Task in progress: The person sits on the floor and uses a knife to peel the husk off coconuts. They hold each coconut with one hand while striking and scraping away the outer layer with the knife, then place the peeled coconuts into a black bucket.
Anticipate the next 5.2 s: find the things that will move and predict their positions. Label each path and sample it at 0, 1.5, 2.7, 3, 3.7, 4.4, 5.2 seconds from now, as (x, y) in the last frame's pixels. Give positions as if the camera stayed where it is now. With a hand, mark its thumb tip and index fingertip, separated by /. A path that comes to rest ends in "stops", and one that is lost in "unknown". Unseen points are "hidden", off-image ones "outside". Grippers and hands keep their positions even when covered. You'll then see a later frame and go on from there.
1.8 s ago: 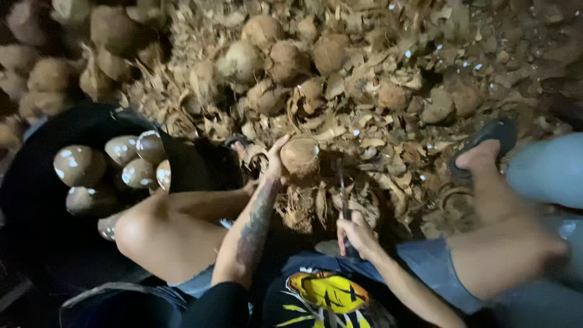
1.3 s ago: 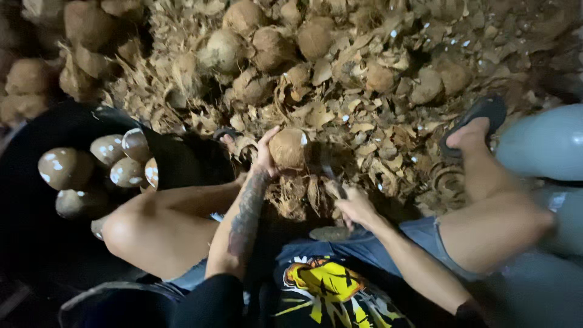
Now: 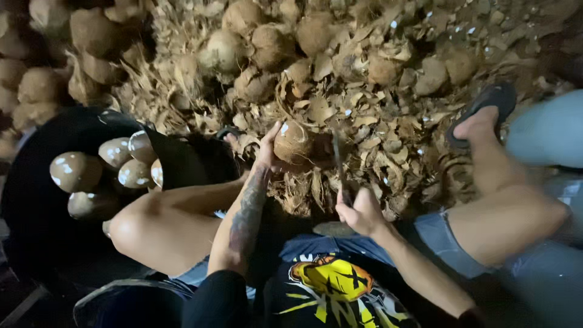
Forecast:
curved knife: (341, 171) (329, 179) (325, 165) (411, 242) (359, 173) (408, 248) (376, 171)
brown coconut: (293, 143) (287, 144) (286, 132) (287, 145) stops
left hand: (278, 128)/(293, 130) (268, 128)/(286, 129) (275, 129)/(280, 120) (273, 132)/(288, 133) (277, 128)/(293, 129) (272, 130)/(291, 132) (275, 126)/(285, 127)
right hand: (338, 210)/(343, 225) (335, 209)/(337, 206) (325, 208)/(332, 224) (353, 223)/(358, 230) (340, 207)/(352, 224) (348, 223)/(351, 229) (335, 201)/(344, 212)

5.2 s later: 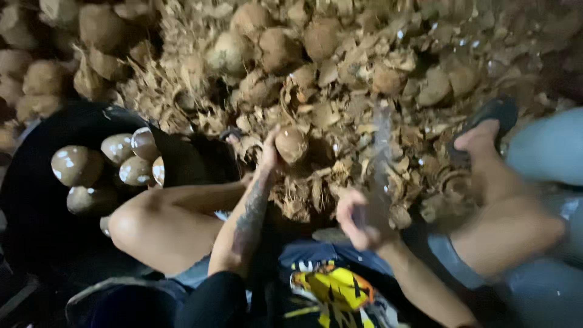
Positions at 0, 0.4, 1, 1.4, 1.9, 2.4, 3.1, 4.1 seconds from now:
curved knife: (380, 173) (360, 171) (349, 162) (348, 171) (318, 175) (336, 158) (335, 173) (325, 164)
left hand: (279, 123)/(289, 126) (278, 126)/(289, 121) (283, 124)/(294, 124) (285, 126)/(295, 123) (290, 134)/(295, 123) (282, 125)/(287, 120) stops
right hand: (336, 201)/(346, 213) (344, 206)/(349, 218) (341, 202)/(352, 219) (346, 209)/(351, 228) (325, 217)/(335, 228) (329, 209)/(332, 213) (330, 207)/(338, 225) (325, 204)/(328, 216)

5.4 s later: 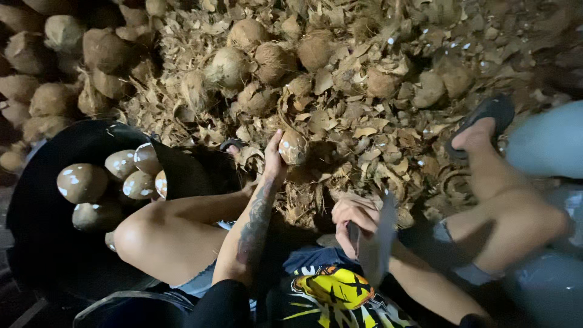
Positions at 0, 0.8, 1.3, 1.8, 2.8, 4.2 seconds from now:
curved knife: (378, 241) (335, 186) (332, 194) (323, 185) (365, 244) (332, 188)
right hand: (330, 223)/(330, 229) (337, 218)/(342, 232) (330, 220)/(332, 235) (330, 214)/(333, 230) (337, 223)/(341, 224) (328, 219)/(332, 231)

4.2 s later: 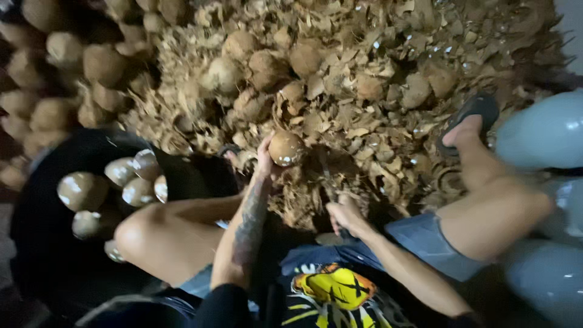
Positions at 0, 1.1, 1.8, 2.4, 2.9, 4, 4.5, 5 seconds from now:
curved knife: (329, 184) (320, 182) (329, 168) (335, 193) (336, 156) (324, 188) (322, 191) (334, 203)
right hand: (326, 214)/(331, 226) (333, 214)/(339, 218) (334, 213)/(351, 225) (329, 224)/(337, 215) (333, 213)/(343, 215) (332, 224)/(342, 212) (334, 219)/(342, 203) (333, 227)/(343, 207)

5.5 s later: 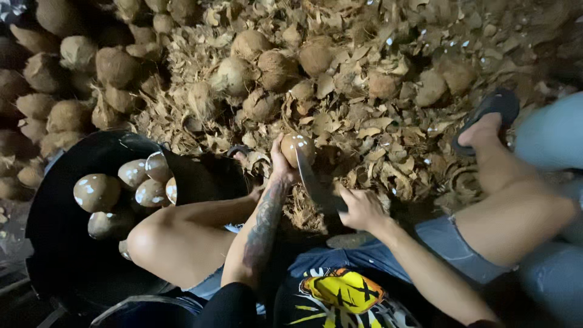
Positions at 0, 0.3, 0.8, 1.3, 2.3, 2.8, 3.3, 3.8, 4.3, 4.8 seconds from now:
curved knife: (315, 187) (350, 166) (325, 189) (330, 169) (335, 169) (375, 133) stops
brown coconut: (297, 149) (303, 157) (296, 150) (299, 144) (299, 150) (301, 151) (295, 147) (242, 116) (162, 133) (129, 157)
left hand: (285, 133)/(297, 137) (291, 136)/(303, 140) (286, 131)/(299, 136) (289, 131)/(301, 135) (290, 133)/(302, 137) (292, 132)/(302, 136) (279, 128)/(293, 130) (180, 119)/(216, 115) (116, 204)/(128, 204) (123, 246)/(129, 245)
right hand: (334, 214)/(345, 206) (352, 202)/(363, 205) (342, 215)/(342, 201) (343, 210)/(347, 204) (343, 207)/(349, 209) (363, 161)/(374, 161) (319, 144)/(322, 138) (242, 127)/(245, 99) (165, 155)/(142, 125) (136, 170)/(114, 153)

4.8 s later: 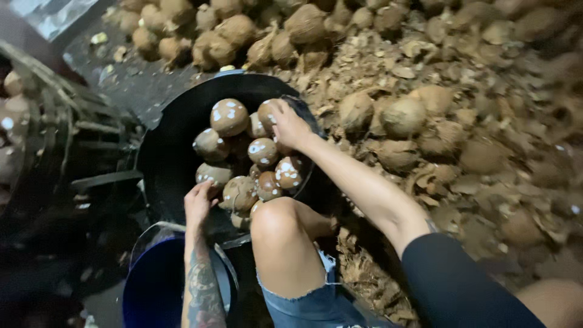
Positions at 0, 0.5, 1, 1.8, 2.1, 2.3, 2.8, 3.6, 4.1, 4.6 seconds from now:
curved knife: (495, 255) (495, 255) (480, 255) (467, 252) (481, 248) (506, 248) outside (464, 267) (562, 265) (545, 258)
pale coconut: (404, 117) (404, 117) (404, 117) (377, 101) (387, 104) (401, 94) (396, 200) (396, 214) (404, 235) (431, 242)
left hand: (213, 179)/(215, 180) (262, 101)/(265, 99) (438, 132)/(429, 134) (404, 87)/(363, 111) (396, 104)/(378, 115) (381, 97)/(396, 92) (405, 180)/(401, 184) (409, 208)/(407, 209) (416, 212)/(421, 219) (436, 213)/(460, 230)
right hand: (273, 130)/(268, 105) (445, 215)/(446, 211) (451, 273)/(453, 272) (439, 272)/(445, 271) (449, 261)/(455, 266) (460, 266)/(467, 265) (474, 297)/(478, 302) (434, 289)/(432, 296) (468, 261)/(483, 263) (456, 267)/(473, 267)

